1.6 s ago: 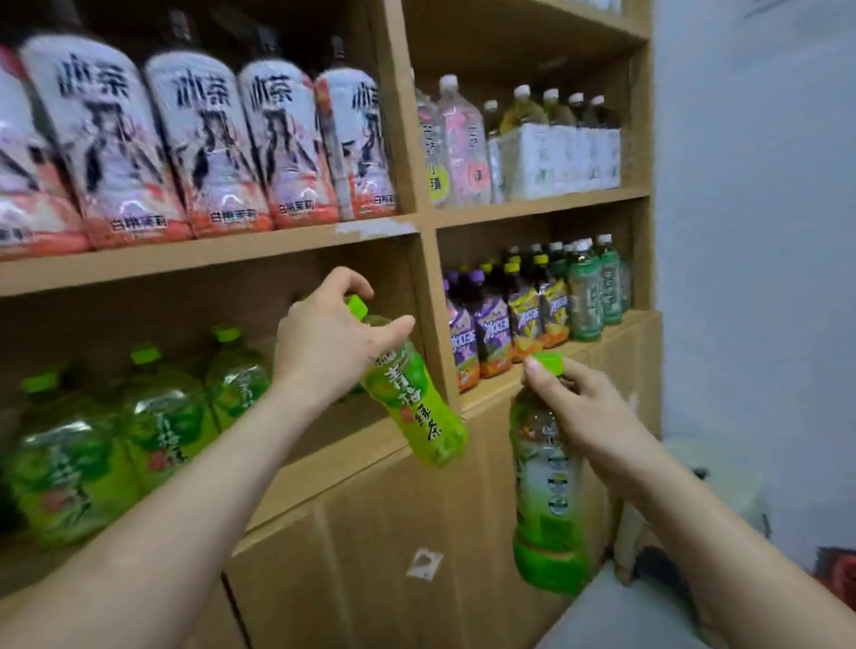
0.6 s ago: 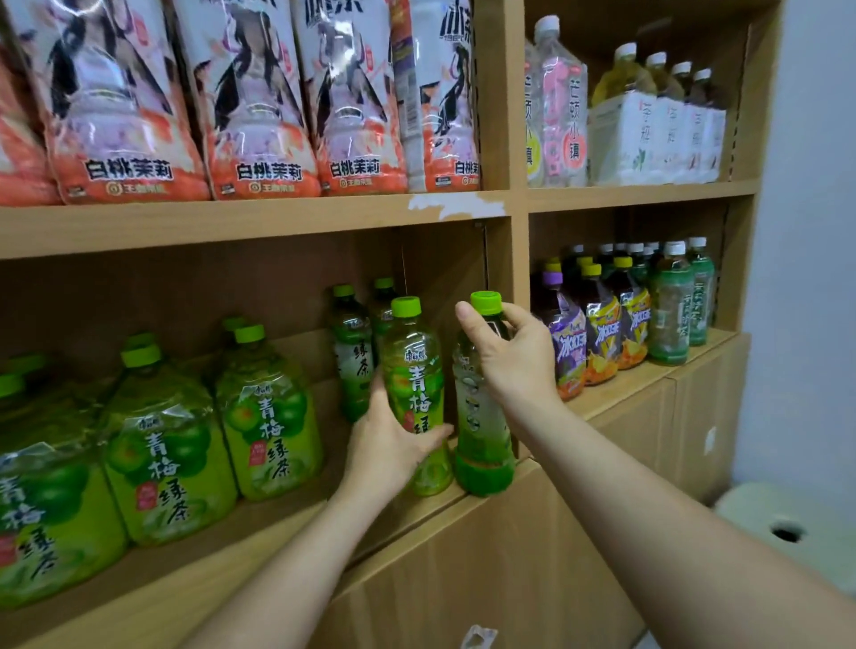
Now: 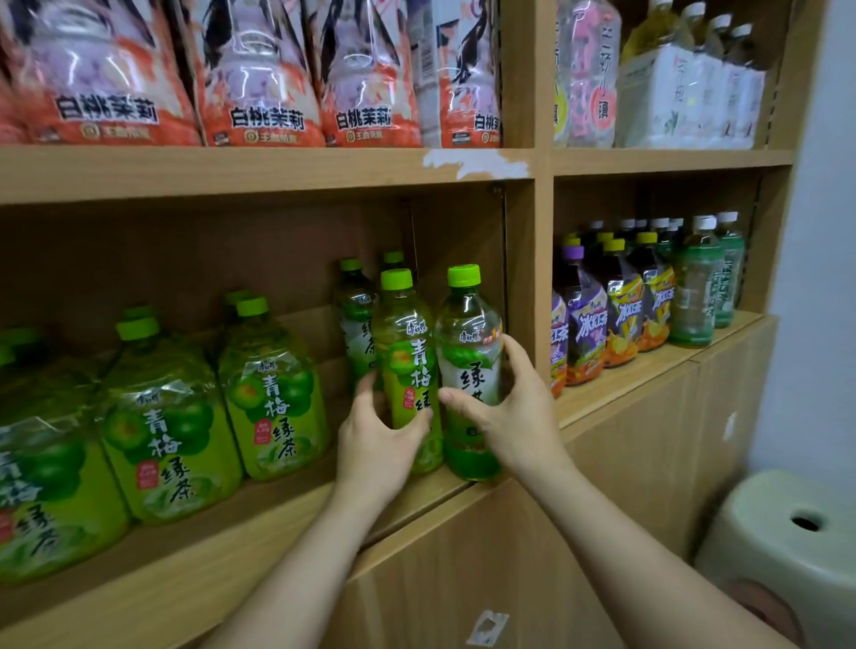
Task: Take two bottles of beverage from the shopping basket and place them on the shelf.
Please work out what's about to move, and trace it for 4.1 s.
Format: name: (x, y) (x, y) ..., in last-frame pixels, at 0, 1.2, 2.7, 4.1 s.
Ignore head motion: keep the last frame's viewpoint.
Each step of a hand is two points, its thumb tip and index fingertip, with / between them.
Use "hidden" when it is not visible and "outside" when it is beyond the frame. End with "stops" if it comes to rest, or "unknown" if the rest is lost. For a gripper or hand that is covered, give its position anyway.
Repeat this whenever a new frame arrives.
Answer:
small green plum tea bottle: (407, 372) (375, 340) (387, 341) (387, 341)
small green tea bottle with white label: (469, 375) (419, 332) (436, 335) (436, 335)
left hand: (432, 409)/(381, 369) (390, 391)/(376, 343) outside unknown
right hand: (431, 397)/(484, 331) (422, 391)/(427, 346) unknown

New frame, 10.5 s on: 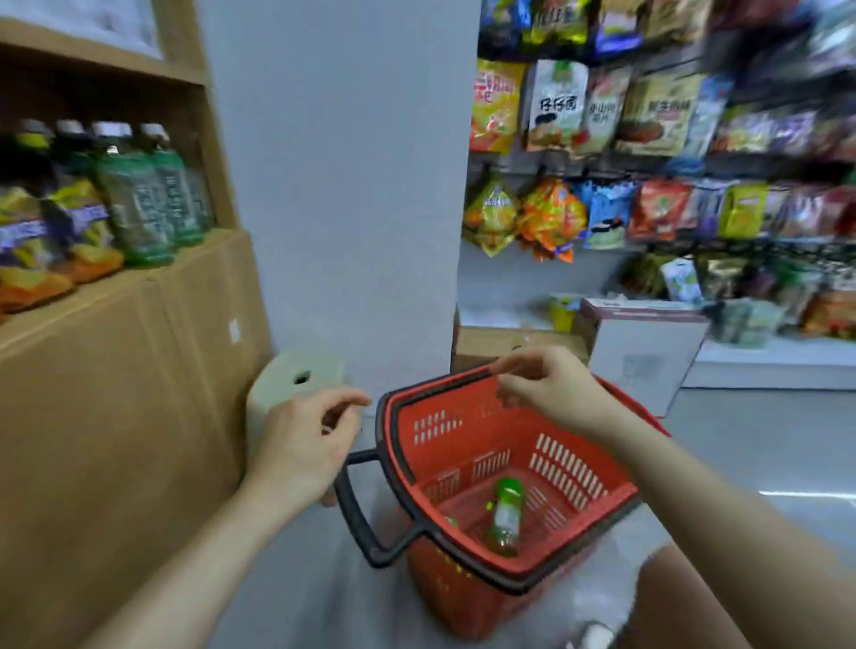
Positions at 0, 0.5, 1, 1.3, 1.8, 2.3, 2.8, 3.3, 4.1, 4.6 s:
large green plum tea bottle: hidden (480, 506) (459, 540) (518, 442) (579, 417) (586, 401) (570, 374) (426, 349) outside hidden
small green tea bottle with white label: (506, 515) (506, 515) (506, 515) (506, 515) (506, 515) (478, 505) (484, 411) (226, 341) outside outside
left hand: (361, 404)/(378, 407) (490, 451)/(474, 439) (478, 531)/(446, 497) (515, 464)/(513, 416) (510, 473)/(499, 465) (474, 530)/(460, 514) (479, 432)/(460, 406) (206, 418)/(171, 340) outside unknown
right hand: (504, 387)/(491, 386) (528, 447)/(518, 438) (542, 420)/(531, 409) (539, 422)/(554, 399) (552, 404)/(576, 400) (561, 395)/(584, 384) (525, 363)/(549, 347) (388, 336)/(405, 310) outside unknown

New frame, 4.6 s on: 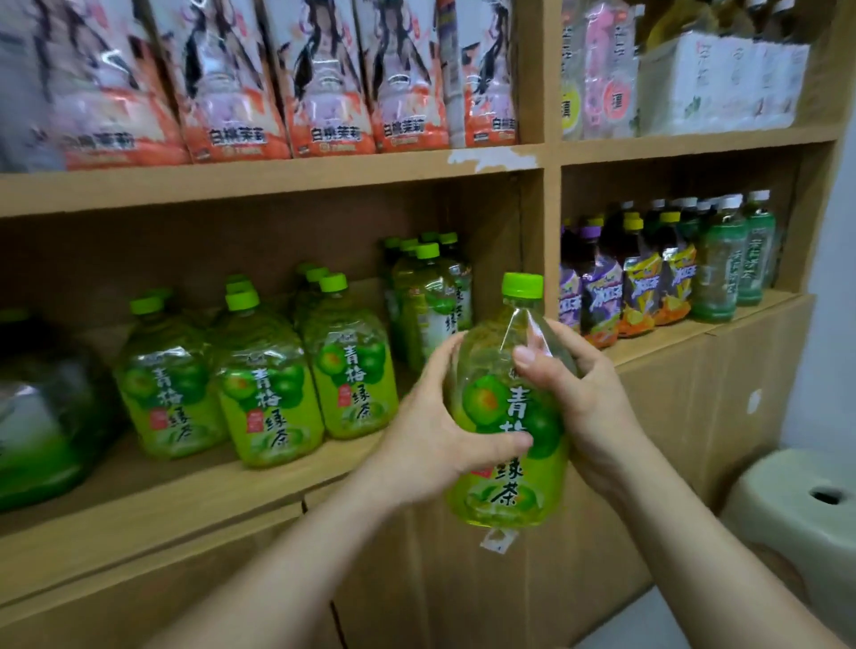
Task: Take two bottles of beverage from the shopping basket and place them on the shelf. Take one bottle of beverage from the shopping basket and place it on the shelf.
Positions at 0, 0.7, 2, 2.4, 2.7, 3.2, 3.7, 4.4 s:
large green plum tea bottle: (510, 408) (195, 428) hidden hidden hidden hidden hidden (158, 432)
small green tea bottle with white label: hidden hidden hidden hidden outside hidden hidden (564, 521)
left hand: (541, 450)/(483, 331) (211, 449)/(121, 385) outside outside outside outside outside (554, 478)/(507, 414)
right hand: (515, 361)/(504, 325) (379, 475)/(372, 451) outside outside outside outside outside (535, 516)/(509, 480)

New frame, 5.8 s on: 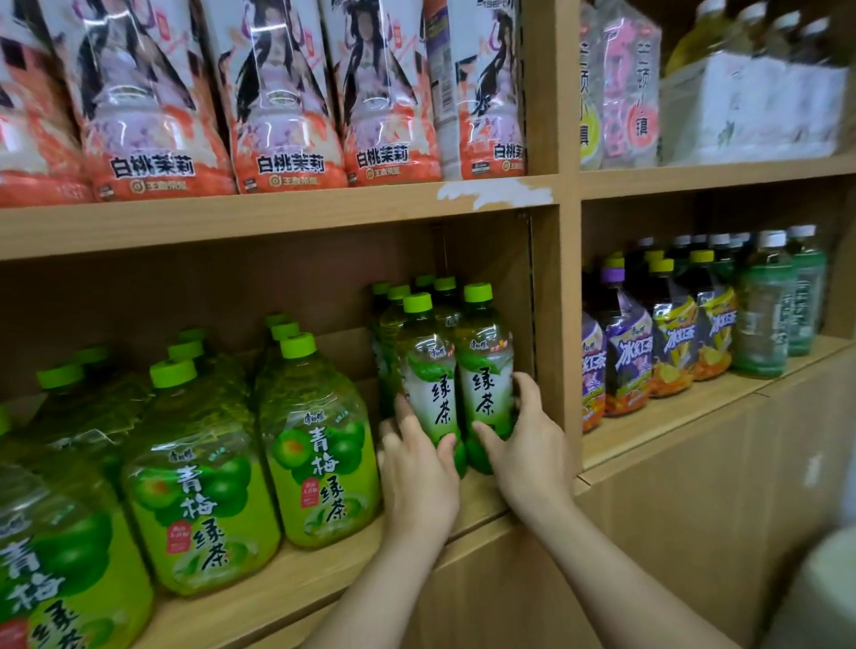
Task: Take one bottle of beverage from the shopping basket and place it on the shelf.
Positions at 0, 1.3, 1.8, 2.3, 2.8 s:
large green plum tea bottle: (198, 482) (198, 482) (198, 482) (185, 486) (175, 489)
large green plum tea bottle: (53, 555) (53, 555) (53, 555) (48, 553) (85, 512)
small green tea bottle with white label: (484, 377) (477, 367) (462, 373) stops
left hand: (448, 430)/(395, 391) (437, 429)/(394, 369) (355, 470)/(350, 398) (47, 603)/outside (59, 559)/outside
right hand: (476, 419)/(515, 368) (499, 402)/(506, 367) (395, 436)/(406, 386) (157, 533)/(179, 405) (269, 453)/(285, 371)

